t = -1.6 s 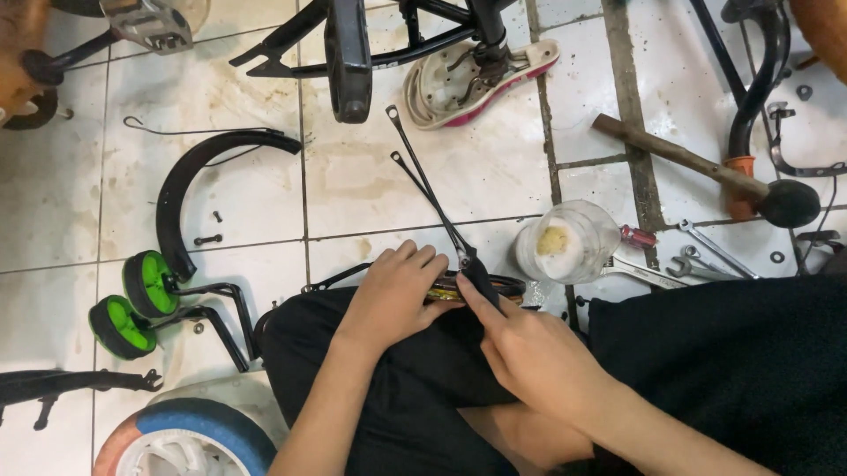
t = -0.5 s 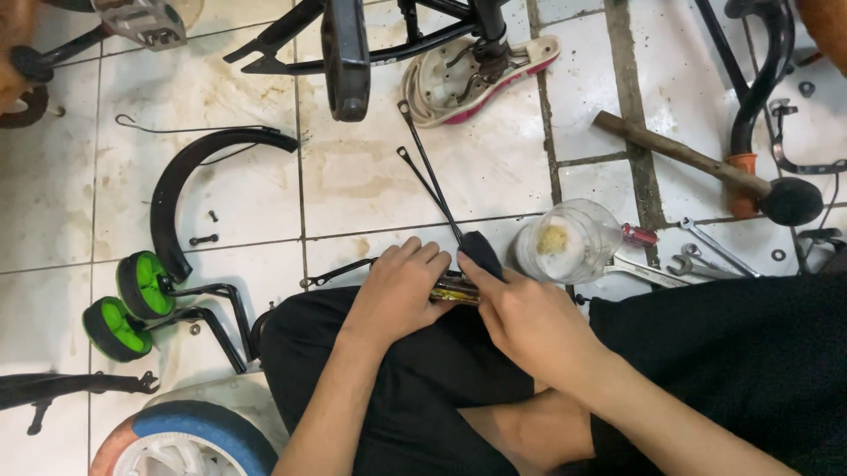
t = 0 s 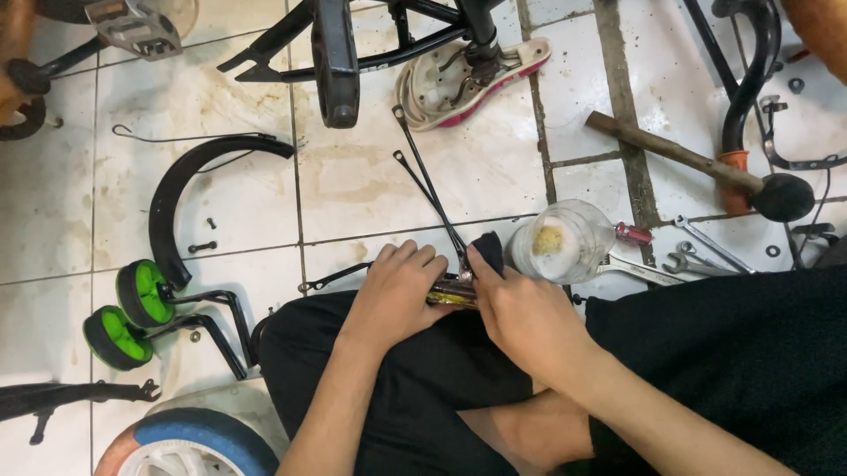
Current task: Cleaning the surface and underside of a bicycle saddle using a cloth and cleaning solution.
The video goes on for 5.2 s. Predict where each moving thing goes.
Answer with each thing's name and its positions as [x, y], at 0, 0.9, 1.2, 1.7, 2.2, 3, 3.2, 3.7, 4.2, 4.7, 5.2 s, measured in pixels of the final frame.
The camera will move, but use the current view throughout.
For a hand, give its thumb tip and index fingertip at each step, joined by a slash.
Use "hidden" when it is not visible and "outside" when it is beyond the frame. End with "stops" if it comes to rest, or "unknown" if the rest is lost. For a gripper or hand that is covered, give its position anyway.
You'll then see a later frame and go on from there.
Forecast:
colorful padded bicycle seat with black metal struts: [451, 292] [450, 306] [457, 313] [453, 314] [459, 313] [429, 301] [422, 296] [410, 293] [429, 290] [442, 264] [444, 254]
dark cleaning cloth: [488, 254] [451, 252] [446, 193] [459, 246] [450, 232] [500, 284] [519, 295] [520, 305] [514, 297] [504, 278] [499, 295]
left hand: [452, 305]/[440, 270] [462, 325]/[449, 301] [459, 328]/[443, 308] [454, 328]/[445, 310] [454, 327]/[438, 311] [419, 317]/[416, 284] [413, 313]/[406, 284] [419, 321]/[394, 282] [431, 317]/[397, 274] [440, 276]/[387, 253] [412, 242]/[353, 267]
right hand: [481, 290]/[480, 246] [436, 252]/[444, 207] [413, 178]/[423, 150] [431, 236]/[439, 216] [429, 223]/[430, 206] [489, 326]/[479, 304] [479, 329]/[467, 307] [445, 314]/[442, 302] [514, 332]/[505, 304] [485, 269]/[485, 258] [480, 300]/[481, 285]

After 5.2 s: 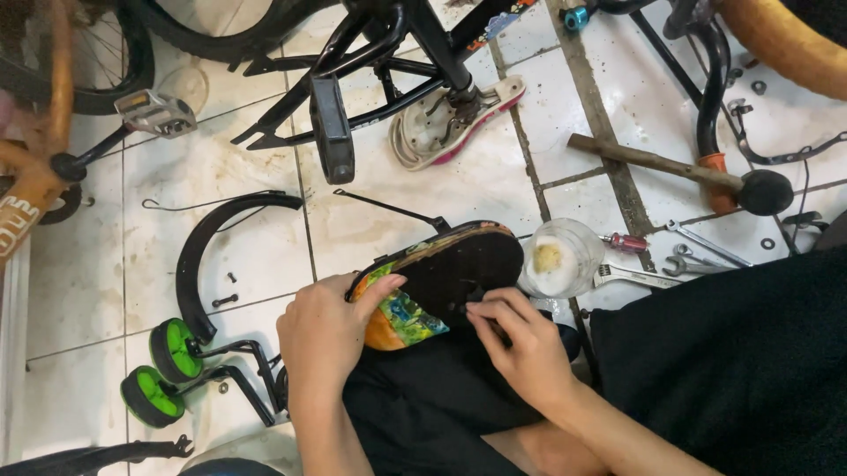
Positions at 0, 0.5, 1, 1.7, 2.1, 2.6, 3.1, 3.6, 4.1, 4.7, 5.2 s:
colorful padded bicycle seat with black metal struts: [437, 284] [442, 268] [436, 264] [428, 265] [411, 271] [393, 269] [393, 271] [406, 252] [398, 230] [396, 224] [395, 216]
dark cleaning cloth: [492, 317] [514, 286] [523, 290] [484, 247] [451, 219] [468, 271] [469, 256] [449, 314] [490, 333] [477, 362] [478, 333]
left hand: [405, 276]/[354, 305] [382, 280]/[380, 326] [374, 279]/[377, 330] [374, 310]/[388, 341] [366, 315]/[389, 342] [334, 322]/[372, 341] [331, 325]/[370, 343] [360, 314]/[411, 315] [365, 285]/[413, 297] [362, 289]/[414, 295] [369, 294]/[415, 290]
right hand: [475, 324]/[474, 310] [496, 285]/[497, 273] [496, 281]/[490, 269] [455, 233]/[458, 223] [407, 262]/[411, 266] [452, 277]/[456, 277] [453, 263]/[452, 253] [447, 344]/[444, 334] [474, 334]/[466, 322] [461, 346]/[458, 350] [462, 313]/[447, 291]

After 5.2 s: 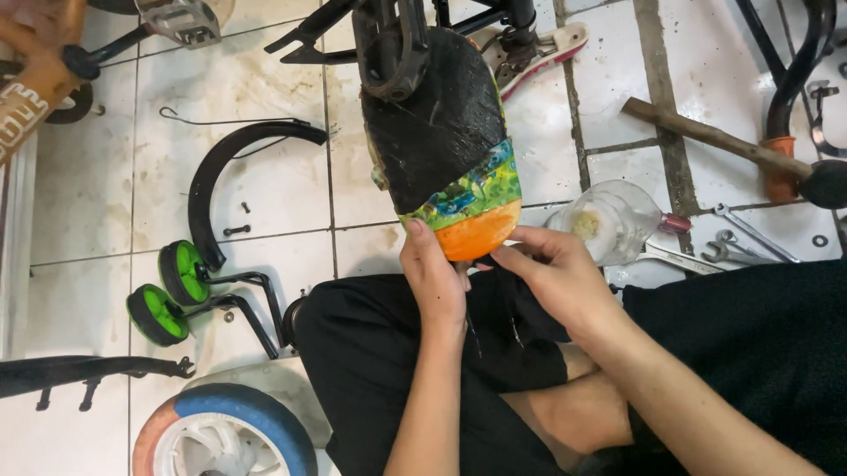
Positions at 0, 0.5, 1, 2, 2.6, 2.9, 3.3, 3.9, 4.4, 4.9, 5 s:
colorful padded bicycle seat with black metal struts: [443, 145] [453, 149] [469, 151] [466, 148] [464, 163] [453, 197] [375, 233] [349, 246] [350, 245] [354, 268] [351, 274]
dark cleaning cloth: [513, 280] [514, 327] [480, 291] [502, 316] [545, 246] [537, 244] [484, 278] [479, 293] [459, 288] [451, 297] [452, 304]
left hand: [407, 225]/[452, 230] [424, 222]/[438, 191] [441, 232]/[463, 205] [448, 229]/[456, 195] [453, 238]/[421, 188] [424, 223]/[432, 221] [325, 262]/[355, 217] [316, 268]/[368, 237] [323, 265]/[374, 246] [343, 288]/[384, 244] [355, 284]/[386, 248]
right hand: [501, 257]/[485, 235] [510, 338]/[499, 319] [485, 312]/[477, 298] [481, 363]/[482, 329] [552, 279]/[541, 244] [543, 280]/[530, 249] [499, 315]/[468, 285] [486, 349]/[449, 315] [469, 343]/[435, 304] [461, 365]/[418, 315] [460, 376]/[417, 330]

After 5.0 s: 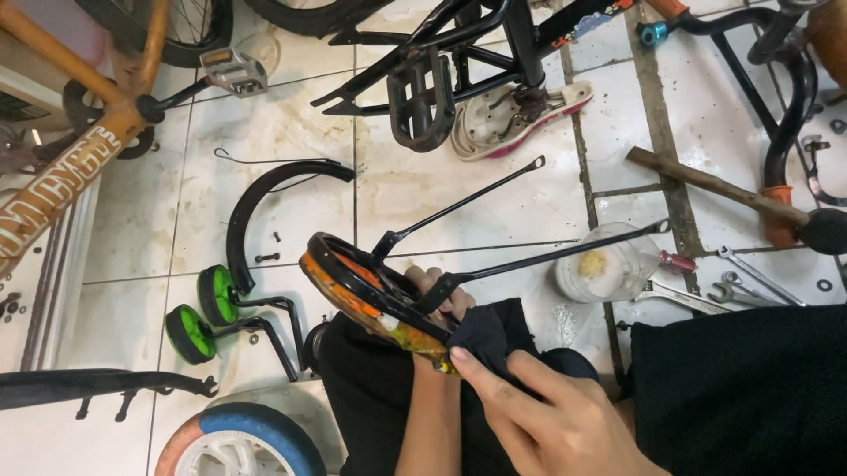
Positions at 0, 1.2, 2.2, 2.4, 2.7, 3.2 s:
colorful padded bicycle seat with black metal struts: [386, 301] [411, 297] [438, 289] [431, 329] [414, 355] [474, 327]
dark cleaning cloth: [491, 333] [492, 332] [463, 282] [505, 335] [512, 350] [576, 324]
left hand: [389, 311]/[420, 277] [390, 329]/[445, 302] [459, 295]/[447, 271] [414, 357]/[436, 300] [382, 336]/[414, 323] [451, 307]/[442, 310]
right hand: [498, 405]/[458, 357] [491, 384]/[457, 327] [478, 362]/[434, 301] [527, 404]/[475, 358] [526, 418]/[478, 376] [589, 395]/[553, 344]

